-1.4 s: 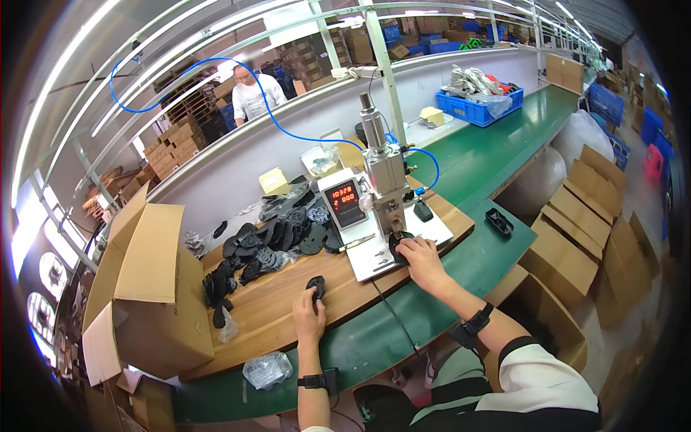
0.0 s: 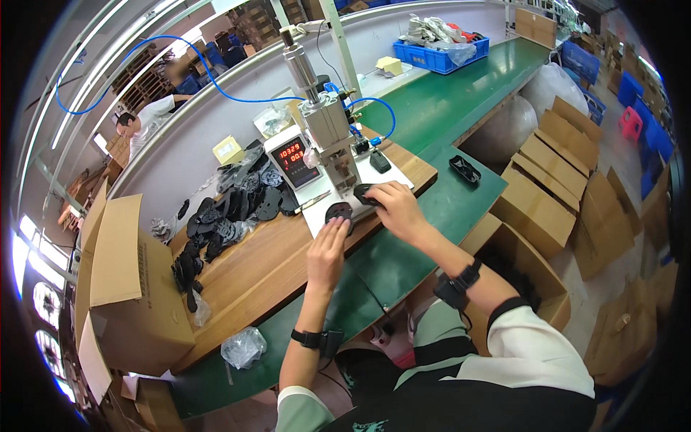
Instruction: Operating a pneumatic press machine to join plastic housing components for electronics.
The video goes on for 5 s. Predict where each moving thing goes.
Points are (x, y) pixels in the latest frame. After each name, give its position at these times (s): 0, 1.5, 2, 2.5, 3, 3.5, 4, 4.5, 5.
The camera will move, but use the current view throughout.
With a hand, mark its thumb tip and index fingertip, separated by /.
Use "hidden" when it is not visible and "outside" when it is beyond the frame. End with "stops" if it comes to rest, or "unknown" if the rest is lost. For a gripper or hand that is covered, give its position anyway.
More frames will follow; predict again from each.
black plastic housing plate: (367, 194) hidden hidden hidden hidden (388, 244) stops
black plastic housing plate: (339, 216) (357, 200) (350, 205) (355, 203) (357, 202) (363, 200) (438, 211) stops
black plastic housing plate: hidden (284, 204) (284, 204) (284, 212) (267, 244) (286, 244) (295, 232) (356, 200) (361, 197)
black plastic housing plate: hidden hidden hidden hidden (279, 233) (267, 240) stops
left hand: (341, 237)/(346, 219) (358, 224)/(359, 195) (282, 221)/(274, 210) (284, 218)/(279, 213) (274, 250)/(257, 245) (293, 246)/(284, 243) (302, 253)/(304, 233) (361, 222)/(374, 201) (364, 219)/(378, 198)
right hand: (380, 208)/(368, 198) (383, 226)/(368, 198) (364, 212)/(359, 209) (370, 211)/(362, 208) (373, 211)/(365, 206) (382, 209)/(372, 198) (449, 230)/(443, 214) (445, 229)/(442, 217) (427, 231)/(423, 216)

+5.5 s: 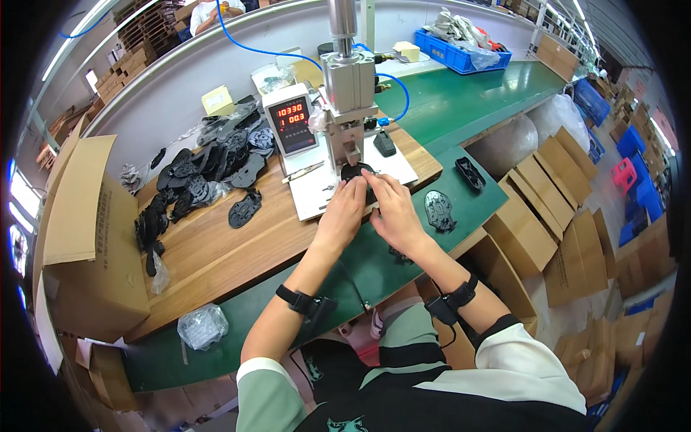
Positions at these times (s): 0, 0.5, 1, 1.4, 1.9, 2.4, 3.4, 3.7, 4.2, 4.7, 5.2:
black plastic housing plate: (357, 177) (360, 180) (352, 190) (357, 186) (359, 178) (357, 180) (405, 235) stops
black plastic housing plate: (245, 208) (246, 204) (260, 219) (270, 218) (267, 218) (269, 219) (279, 227) (300, 236) (353, 181) stops
left hand: (358, 200)/(362, 176) (270, 217)/(253, 199) (273, 234)/(260, 215) (280, 232)/(274, 217) (278, 233)/(272, 219) (281, 234)/(274, 220) (253, 229)/(254, 219) (255, 229)/(258, 222) (261, 233)/(267, 227) stops
right hand: (377, 208)/(366, 171) (376, 192)/(366, 184) (364, 208)/(353, 194) (370, 206)/(359, 192) (368, 200)/(359, 183) (366, 203)/(355, 186) (298, 270)/(283, 242) (328, 252)/(311, 240) (369, 196)/(360, 186) (369, 199)/(355, 186) (359, 202)/(351, 193)

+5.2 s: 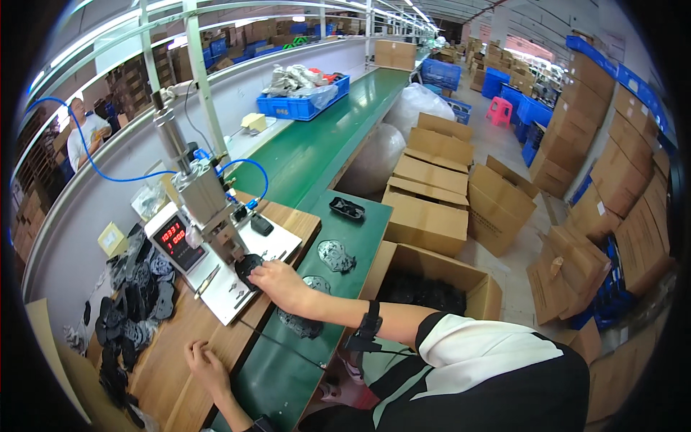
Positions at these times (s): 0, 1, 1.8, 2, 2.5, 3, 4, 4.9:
black plastic housing plate: (299, 322) (299, 322) (299, 322) (299, 322) (299, 322) (299, 322) (321, 267) (336, 297)
black plastic housing plate: (336, 256) (336, 256) (336, 256) (336, 256) (336, 256) (336, 256) hidden (348, 268)
black plastic housing plate: (316, 287) (316, 287) (316, 287) (316, 287) (316, 287) (316, 287) (333, 241) (343, 273)
black plastic housing plate: (249, 269) (248, 269) (250, 270) (249, 271) (301, 298) (316, 308) (332, 250) (339, 277)
right hand: (265, 286)/(255, 281) (264, 284)/(256, 280) (265, 285)/(256, 281) (262, 285)/(257, 282) (318, 323)/(308, 307) (340, 349)/(318, 330) (343, 275)/(328, 266) (361, 304)/(343, 298)

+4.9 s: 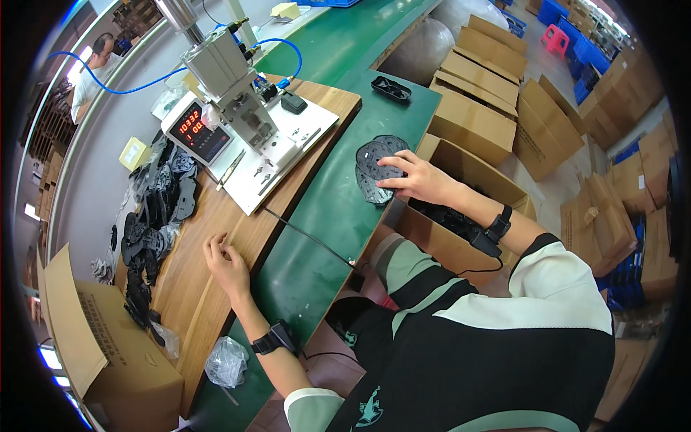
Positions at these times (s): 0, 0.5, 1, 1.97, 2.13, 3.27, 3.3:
black plastic housing plate: (374, 184) (393, 174) (426, 135) hidden hidden hidden hidden
black plastic housing plate: (389, 153) (398, 150) (433, 122) hidden hidden hidden hidden
black plastic housing plate: (383, 159) (397, 158) (432, 126) hidden hidden hidden hidden
black plastic housing plate: (378, 162) (393, 164) (434, 130) hidden hidden hidden hidden
left hand: (224, 246)/(224, 234) (224, 247)/(225, 235) (225, 248)/(225, 237) (234, 244)/(228, 235) (235, 239)/(219, 231) (165, 327)/(148, 323) (163, 321)/(146, 317)
right hand: (400, 196)/(380, 186) (413, 178)/(398, 177) (448, 152)/(436, 138) (447, 205)/(446, 190) (424, 203)/(417, 190) (331, 234)/(320, 225) (331, 233)/(321, 224)

